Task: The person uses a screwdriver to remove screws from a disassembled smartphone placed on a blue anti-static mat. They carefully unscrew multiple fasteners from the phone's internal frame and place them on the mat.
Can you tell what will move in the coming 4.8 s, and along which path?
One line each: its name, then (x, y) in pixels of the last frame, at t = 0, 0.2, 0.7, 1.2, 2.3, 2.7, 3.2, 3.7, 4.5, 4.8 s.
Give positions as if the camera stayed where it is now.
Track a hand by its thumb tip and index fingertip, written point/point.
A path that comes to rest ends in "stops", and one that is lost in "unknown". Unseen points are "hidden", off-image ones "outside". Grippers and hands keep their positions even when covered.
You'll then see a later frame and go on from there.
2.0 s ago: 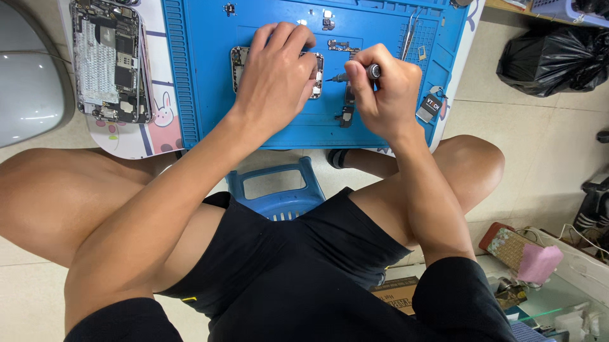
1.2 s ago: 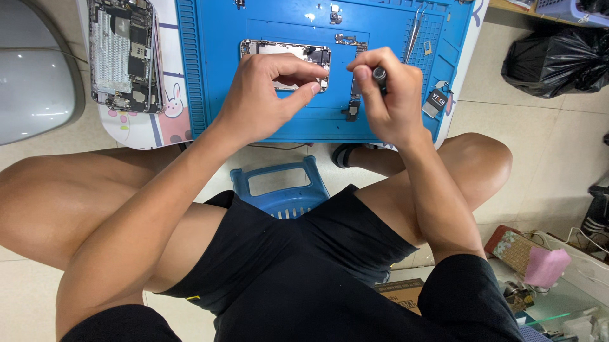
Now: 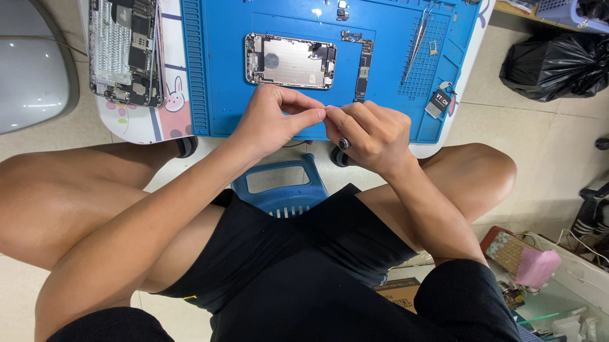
blue precision screwdriver: (344, 143) (345, 139) (328, 130) (315, 122) (312, 119) (312, 118) (322, 119) (405, 75) (362, 56) (360, 57)
tiny silver metal bracket: (325, 108) (324, 109) (312, 116) (304, 109) hidden hidden (308, 108) stops
left hand: (322, 114)/(326, 106) (319, 114)/(323, 107) (300, 66)/(295, 61) (301, 67)/(297, 62) (303, 67)/(300, 60) (303, 67)/(300, 62) (303, 67)/(301, 61) (306, 64)/(304, 57) (322, 76)/(325, 62) (321, 76)/(326, 62)
right hand: (332, 113)/(327, 111) (330, 112)/(326, 113) (319, 117)/(323, 116) (313, 108)/(318, 112) (321, 110)/(316, 114) (319, 110)/(316, 114) (310, 107)/(316, 107) (425, 67)/(406, 69) (362, 44)/(369, 52) (362, 43)/(368, 52)

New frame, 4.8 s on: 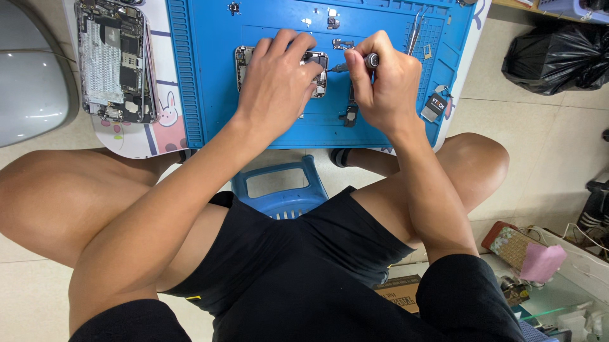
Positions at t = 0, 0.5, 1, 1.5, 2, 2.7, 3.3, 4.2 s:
right hand: (350, 53)/(358, 61) (347, 55)/(355, 62) (338, 61)/(346, 57) (340, 60)/(341, 51) (330, 56)/(335, 46) (327, 57)/(335, 45) (347, 67)/(342, 53) (339, 57)/(339, 57)

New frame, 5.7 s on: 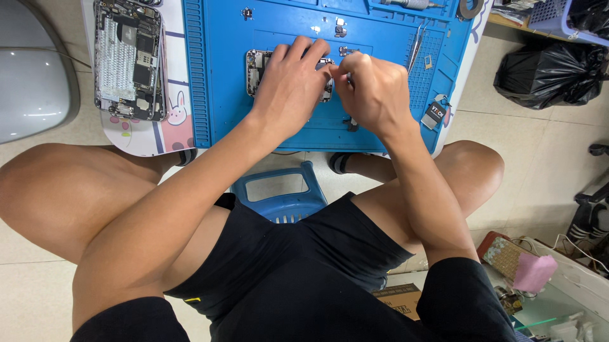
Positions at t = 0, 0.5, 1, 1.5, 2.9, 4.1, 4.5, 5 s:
blue precision screwdriver: (348, 76) (351, 76) (346, 76) (347, 74) (364, 69) (350, 166) (315, 166) (308, 163)
left hand: (319, 80)/(319, 82) (317, 82)/(319, 82) (311, 80)/(322, 77) (315, 79)/(323, 74) (307, 82)/(329, 70) (288, 171)/(283, 162) (286, 174)/(292, 142) (287, 173)/(291, 143)
right hand: (342, 66)/(349, 70) (327, 70)/(354, 70) (352, 81)/(348, 69) (342, 70)/(350, 67) (349, 66)/(361, 60) (340, 164)/(346, 166) (307, 170)/(312, 173) (302, 170)/(306, 170)

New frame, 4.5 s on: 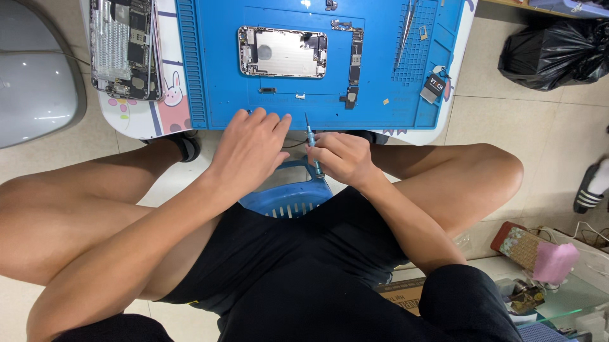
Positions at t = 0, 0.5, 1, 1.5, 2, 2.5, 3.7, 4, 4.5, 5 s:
blue precision screwdriver: (312, 144) (305, 142) (304, 141) (305, 141) (395, 98) (376, 110) (377, 116) (374, 115) (345, 123) (327, 126)
left hand: (284, 153)/(288, 121) (284, 153)/(287, 121) (285, 151)/(285, 118) (286, 150)/(288, 115) (283, 150)/(286, 118) (300, 146)/(322, 124) (301, 143)/(317, 125) (301, 147)/(312, 126) (299, 144)/(310, 121) (295, 143)/(298, 124)
right hand: (305, 149)/(310, 151) (300, 148)/(303, 149) (299, 146)/(305, 151) (302, 145)/(309, 153) (386, 92)/(389, 94) (382, 103)/(369, 106) (366, 115)/(355, 121) (365, 114)/(353, 118) (333, 121)/(334, 122) (325, 125)/(327, 124)

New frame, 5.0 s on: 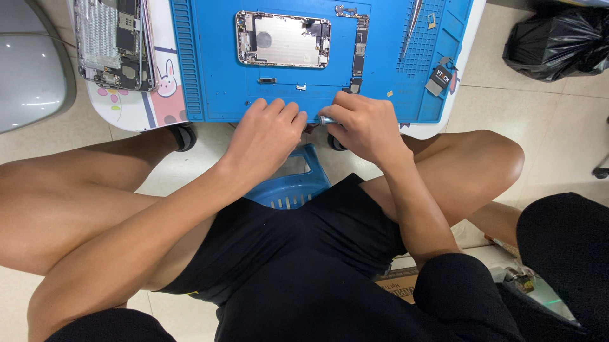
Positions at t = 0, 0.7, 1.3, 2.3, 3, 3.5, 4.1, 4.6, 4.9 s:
blue precision screwdriver: (328, 120) (338, 110) (337, 103) (344, 102) (327, 106) (312, 101) (318, 95) (412, 46) (384, 23)
left hand: (295, 136)/(299, 117) (304, 115)/(309, 102) (319, 97)/(324, 84) (320, 106)/(326, 85) (302, 78)/(307, 54) (290, 66)/(296, 49) (293, 67)/(298, 48) (303, 58)/(305, 46) (317, 64)/(319, 42)
right hand: (327, 118)/(329, 117) (328, 103)/(328, 101) (324, 90)/(319, 93) (325, 91)/(323, 94) (324, 106)/(322, 102) (311, 105)/(312, 100) (316, 105)/(317, 98) (409, 44)/(396, 33) (385, 16)/(381, 22)

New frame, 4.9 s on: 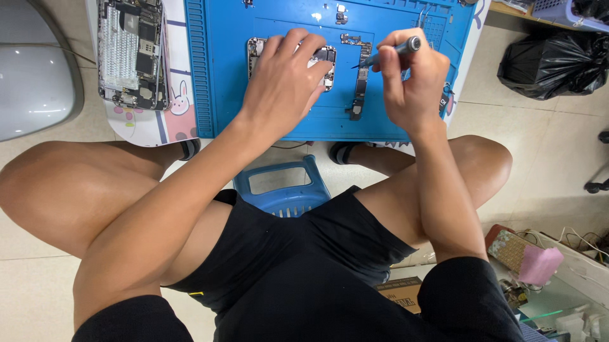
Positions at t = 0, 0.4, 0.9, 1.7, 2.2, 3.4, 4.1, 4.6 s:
blue precision screwdriver: (385, 55) (360, 66) (355, 65) (354, 70) (349, 70) (354, 67) (356, 67) (364, 65)
right hand: (386, 50)/(382, 52) (358, 62)/(367, 59) (349, 61)/(359, 57) (348, 59)/(363, 65) (349, 70)/(350, 66) (336, 63)/(353, 57) (348, 57)/(357, 57) (361, 58)/(364, 58)

